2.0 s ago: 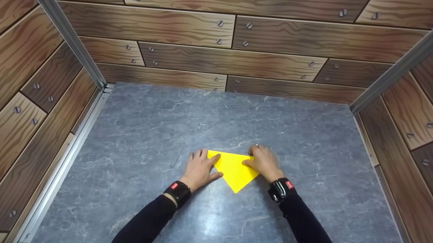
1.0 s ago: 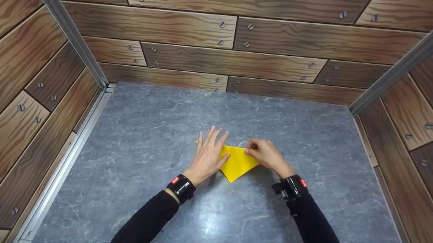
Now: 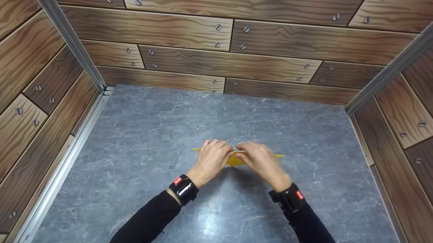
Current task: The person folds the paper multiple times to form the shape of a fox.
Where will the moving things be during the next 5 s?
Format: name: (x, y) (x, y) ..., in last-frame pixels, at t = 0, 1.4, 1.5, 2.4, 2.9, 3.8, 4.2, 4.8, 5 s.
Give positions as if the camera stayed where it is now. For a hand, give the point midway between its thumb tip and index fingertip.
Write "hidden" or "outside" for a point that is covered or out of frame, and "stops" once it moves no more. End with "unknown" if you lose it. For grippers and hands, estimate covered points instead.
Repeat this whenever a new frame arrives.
yellow origami paper: (235, 159) (234, 160) (233, 160) (230, 156) (227, 154) (238, 159) stops
left hand: (239, 155) (232, 156) (231, 155) (228, 152) (226, 150) (243, 154) (242, 154) (239, 154) (238, 153)
right hand: (242, 155) (251, 157) (253, 156) (269, 153) (278, 148) (247, 155) stops

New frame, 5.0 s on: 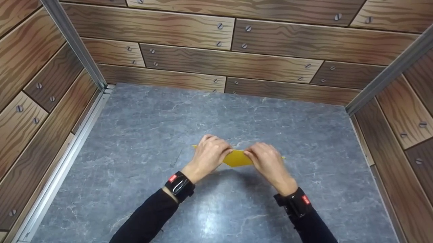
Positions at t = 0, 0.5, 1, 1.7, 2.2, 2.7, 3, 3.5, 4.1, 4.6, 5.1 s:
yellow origami paper: (237, 158) (236, 156) (240, 155) (241, 155) (243, 154) (243, 155) (241, 153) (242, 151) (235, 165) (236, 171) (233, 168)
left hand: (238, 152) (234, 150) (224, 147) (217, 147) (214, 146) (212, 145) (209, 145) (216, 139) (218, 151) (218, 158) (227, 169)
right hand: (251, 156) (250, 154) (254, 153) (254, 154) (257, 153) (259, 153) (263, 152) (264, 152) (259, 157) (254, 159) (251, 157)

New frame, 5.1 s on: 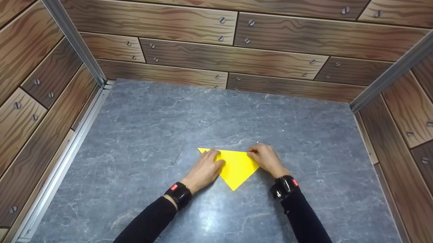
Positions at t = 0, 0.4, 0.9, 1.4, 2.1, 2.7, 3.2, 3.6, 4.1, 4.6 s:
yellow origami paper: (235, 165) (235, 162) (235, 161) (234, 159) stops
right hand: (253, 155) (252, 152) (250, 163) (246, 173) (246, 170) (246, 167) (246, 173) (247, 171) (246, 162) (246, 158)

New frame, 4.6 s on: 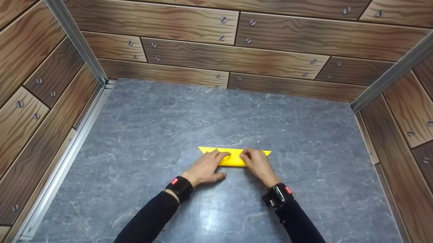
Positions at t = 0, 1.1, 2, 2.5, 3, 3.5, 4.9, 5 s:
right hand: (247, 158) (246, 157) (247, 157) (247, 157) (244, 164) (244, 168) stops

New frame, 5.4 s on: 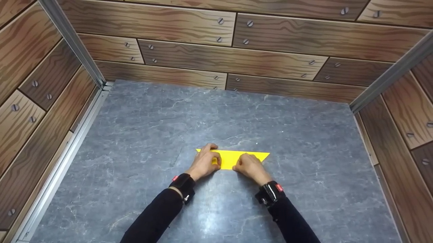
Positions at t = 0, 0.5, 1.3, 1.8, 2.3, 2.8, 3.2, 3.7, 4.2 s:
right hand: (242, 171) (242, 171) (236, 172) (250, 172) (262, 173) (243, 168) (242, 170) (243, 170) (239, 171)

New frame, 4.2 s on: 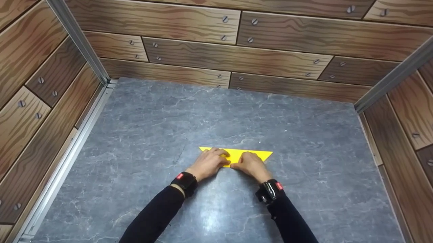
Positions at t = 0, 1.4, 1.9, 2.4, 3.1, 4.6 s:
left hand: (234, 166) (235, 168) (240, 171) (244, 173) (245, 174) (241, 163)
right hand: (242, 169) (270, 165) (263, 153) (253, 154) (252, 155) (250, 148)

